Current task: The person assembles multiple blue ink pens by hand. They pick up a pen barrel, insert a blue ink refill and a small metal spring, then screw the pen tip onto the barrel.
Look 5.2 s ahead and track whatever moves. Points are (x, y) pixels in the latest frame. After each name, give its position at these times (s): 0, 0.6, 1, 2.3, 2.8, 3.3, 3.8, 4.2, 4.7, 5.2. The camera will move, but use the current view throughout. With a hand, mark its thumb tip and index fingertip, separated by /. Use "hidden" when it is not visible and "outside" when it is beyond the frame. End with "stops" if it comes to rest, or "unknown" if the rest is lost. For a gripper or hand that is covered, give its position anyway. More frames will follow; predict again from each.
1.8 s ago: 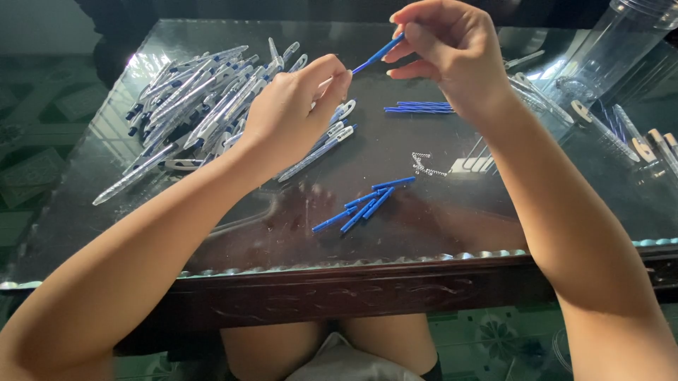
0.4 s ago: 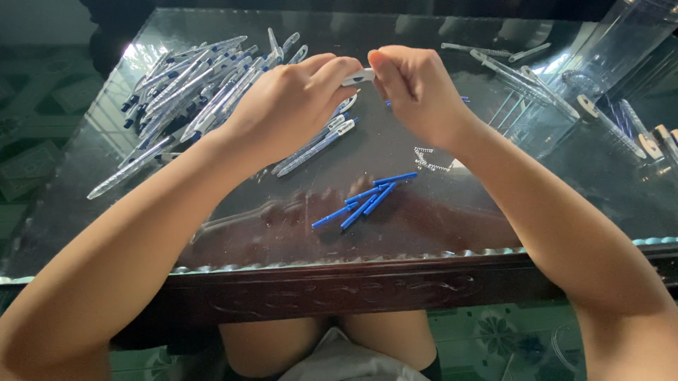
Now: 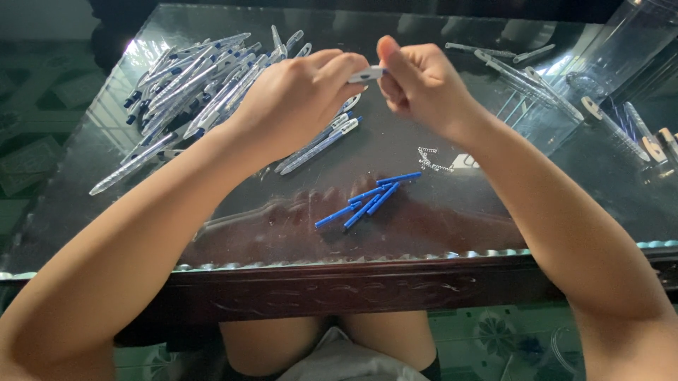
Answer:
clear pen barrel with white clip: (355, 77) (346, 72) (352, 76) (207, 184) (199, 194) hidden hidden hidden hidden hidden
clear pen barrel with white clip: (533, 89) (533, 89) (533, 89) (533, 89) (527, 83) (344, 82) (337, 84) (350, 97) (348, 106) (353, 103)
small metal spring: (428, 150) (428, 150) (428, 150) (428, 150) (428, 150) (428, 150) (428, 151) (418, 132) (373, 84) hidden
left hand: (359, 86)/(361, 66) (354, 80)/(358, 61) (357, 85)/(363, 62) (256, 75)/(244, 86) (309, 73)/(293, 62) (334, 33)/(342, 80) (352, 46)/(334, 89) (374, 91)/(324, 115) (370, 114)/(334, 112) (373, 109)/(335, 111)
right hand: (384, 44)/(403, 98) (381, 58)/(382, 78) (383, 48)/(405, 97) (488, 42)/(495, 41) (527, 86)/(531, 91) (352, 99)/(344, 102) (420, 152)/(414, 149) (420, 137)/(422, 140) (377, 80)/(377, 86) (374, 85)/(372, 65)

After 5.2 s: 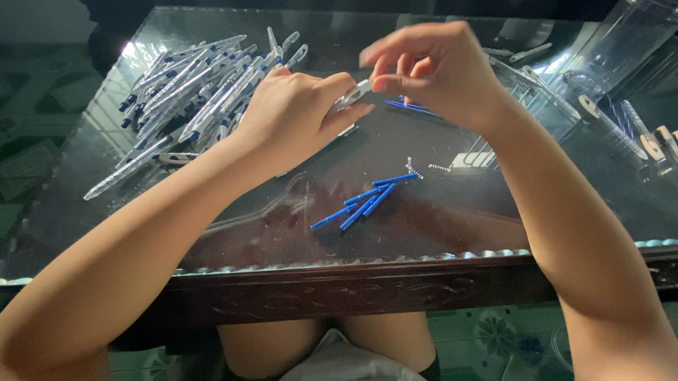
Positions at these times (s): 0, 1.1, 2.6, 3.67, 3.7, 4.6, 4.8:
clear pen barrel with white clip: (341, 103) (339, 101) (333, 103) (318, 77) (318, 77) (314, 72) (314, 70)
blue plastic pen tube: (394, 180) (394, 180) (394, 180) (412, 24) (412, 23) (403, 25) (389, 37)
thin blue ink refill: hidden (417, 104) hidden (370, 58) (370, 58) (365, 52) (355, 53)
left hand: (367, 108)/(329, 111) (363, 103)/(323, 112) (367, 101)/(362, 114) (345, 66)/(338, 72) (345, 65)/(338, 71) (341, 60)/(334, 67) (341, 59)/(334, 64)
right hand: (367, 84)/(365, 65) (419, 91)/(414, 92) (370, 106)/(340, 86) (418, 4)/(414, 5) outside/(418, 5) (418, 6)/(413, 4) (395, 31)/(394, 19)

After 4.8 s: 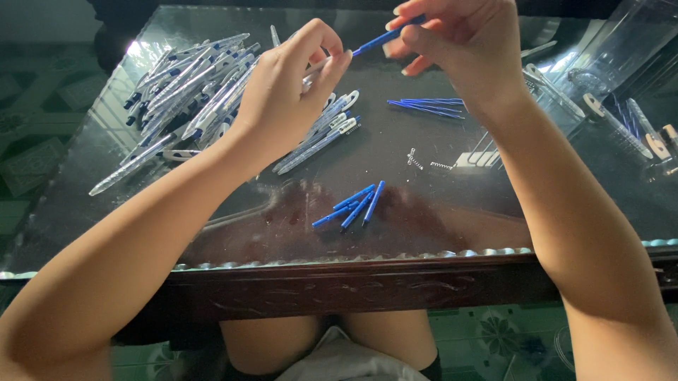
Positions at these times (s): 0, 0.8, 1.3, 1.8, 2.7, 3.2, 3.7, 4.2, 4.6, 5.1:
clear pen barrel with white clip: (316, 69) (338, 64) (348, 76) (353, 77) (348, 60) (350, 70) (203, 188) (195, 197) hidden hidden
clear pen barrel with white clip: (512, 69) (512, 69) (512, 69) (512, 69) (512, 69) (512, 69) (514, 73) (515, 75) (475, 9) (319, 69)
blue plastic pen tube: (392, 35) (382, 45) (376, 71) (380, 63) (387, 49) (382, 63) hidden hidden hidden hidden
left hand: (344, 58)/(337, 63) (354, 82)/(331, 68) (348, 85)/(354, 65) (351, 84)/(359, 67) (351, 72)/(359, 43) (350, 82)/(357, 57) (230, 93)/(248, 97) (286, 82)/(263, 76) (352, 79)/(335, 67) (326, 22)/(332, 56)
right hand: (398, 30)/(398, 17) (377, 46)/(374, 37) (374, 70)/(384, 83) (378, 50)/(401, 99) (391, 52)/(384, 49) (384, 64)/(382, 72) (470, 46)/(476, 37) (520, 80)/(532, 88) (481, 21)/(476, 23) (379, 117)/(374, 114)

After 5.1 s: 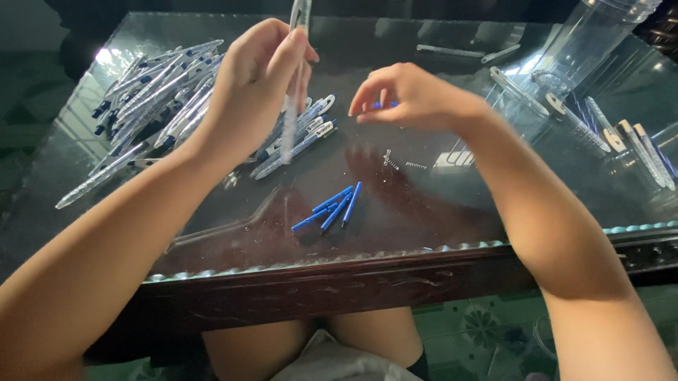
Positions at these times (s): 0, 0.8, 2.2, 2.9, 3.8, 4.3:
clear pen barrel with white clip: (296, 79) (321, 113) (322, 96) (327, 100) (324, 88) (308, 89)
thin blue ink refill: hidden hidden (401, 106) (389, 48) (384, 31) (350, 52)
small metal spring: (387, 157) (358, 93) hidden hidden hidden hidden
left hand: (301, 33)/(309, 66) (330, 115)/(314, 128) (336, 97)/(324, 110) (337, 103)/(326, 116) (335, 91)/(339, 105) (339, 59)/(341, 85)
right hand: (358, 123)/(354, 121) (358, 94)/(367, 94) (400, 96)/(388, 89) (409, 56)/(398, 52) (361, 51)/(369, 47) (341, 98)/(361, 42)

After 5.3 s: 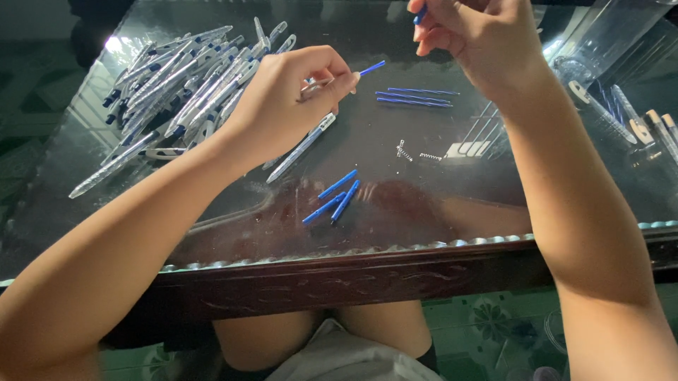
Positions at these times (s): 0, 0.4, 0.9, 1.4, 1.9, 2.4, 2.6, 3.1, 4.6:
clear pen barrel with white clip: (318, 87) (310, 77) (309, 71) (311, 75) (324, 72) (328, 65) (192, 192) hidden hidden
clear pen barrel with white clip: (537, 80) (537, 80) (537, 80) (537, 80) (537, 80) (537, 80) (537, 72) (536, 64) (332, 98)
blue plastic pen tube: (422, 13) (391, 25) (393, 19) (366, 40) (356, 56) hidden hidden hidden hidden
thin blue ink refill: (371, 69) (364, 57) (359, 49) hidden hidden hidden hidden hidden hidden
small metal spring: (404, 152) (404, 152) (404, 152) (404, 152) (404, 152) (404, 152) (404, 152) (404, 152) (381, 84)
left hand: (352, 79)/(344, 96) (349, 65)/(341, 83) (345, 59)/(339, 77) (348, 67)/(342, 83) (347, 76)/(344, 11) (334, 84)/(343, 51) (247, 88)/(291, 40) (303, 78)/(297, 51) (358, 105)/(320, 121)
right hand: outside (391, 19)/(382, 14) (392, 14)/(380, 18) (383, 17)/(373, 20) (359, 52)/(350, 49) (360, 66)/(359, 60) (467, 28)/(463, 28) (550, 77)/(548, 78) (389, 76)/(393, 79)

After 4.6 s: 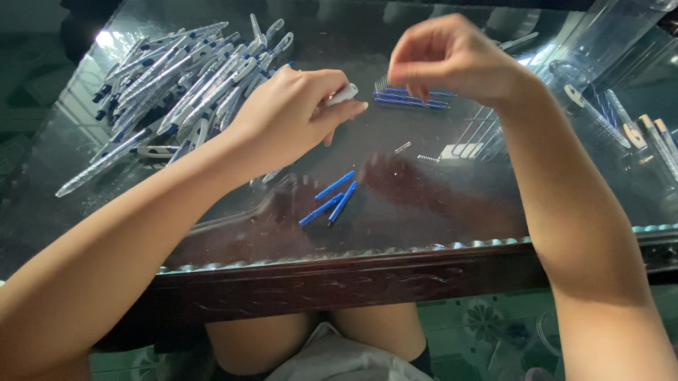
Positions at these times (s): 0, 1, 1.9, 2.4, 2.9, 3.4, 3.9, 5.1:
clear pen barrel with white clip: (334, 98) (330, 99) (333, 101) (327, 78) (295, 59) (312, 75) (305, 63) (314, 71)
blue plastic pen tube: (335, 185) (335, 185) (335, 185) (335, 185) (337, 174) (391, 22) (383, 25) (360, 45)
thin blue ink refill: (422, 91) (418, 91) (375, 49) (379, 42) (340, 20) (357, 51) (348, 40) hidden
left hand: (358, 106)/(319, 122) (356, 102)/(322, 124) (359, 103)/(325, 121) (362, 57)/(359, 81) (321, 41)/(329, 34) (336, 62)/(338, 60) (327, 52)/(331, 49) (347, 67)/(334, 4)
right hand: (389, 78)/(393, 80) (409, 91)/(408, 85) (398, 1)/(392, 18) (356, 61)/(359, 52) (332, 187)/(333, 186) (407, 0)/(401, 6) (392, 6)/(380, 21) (370, 33)/(362, 20)

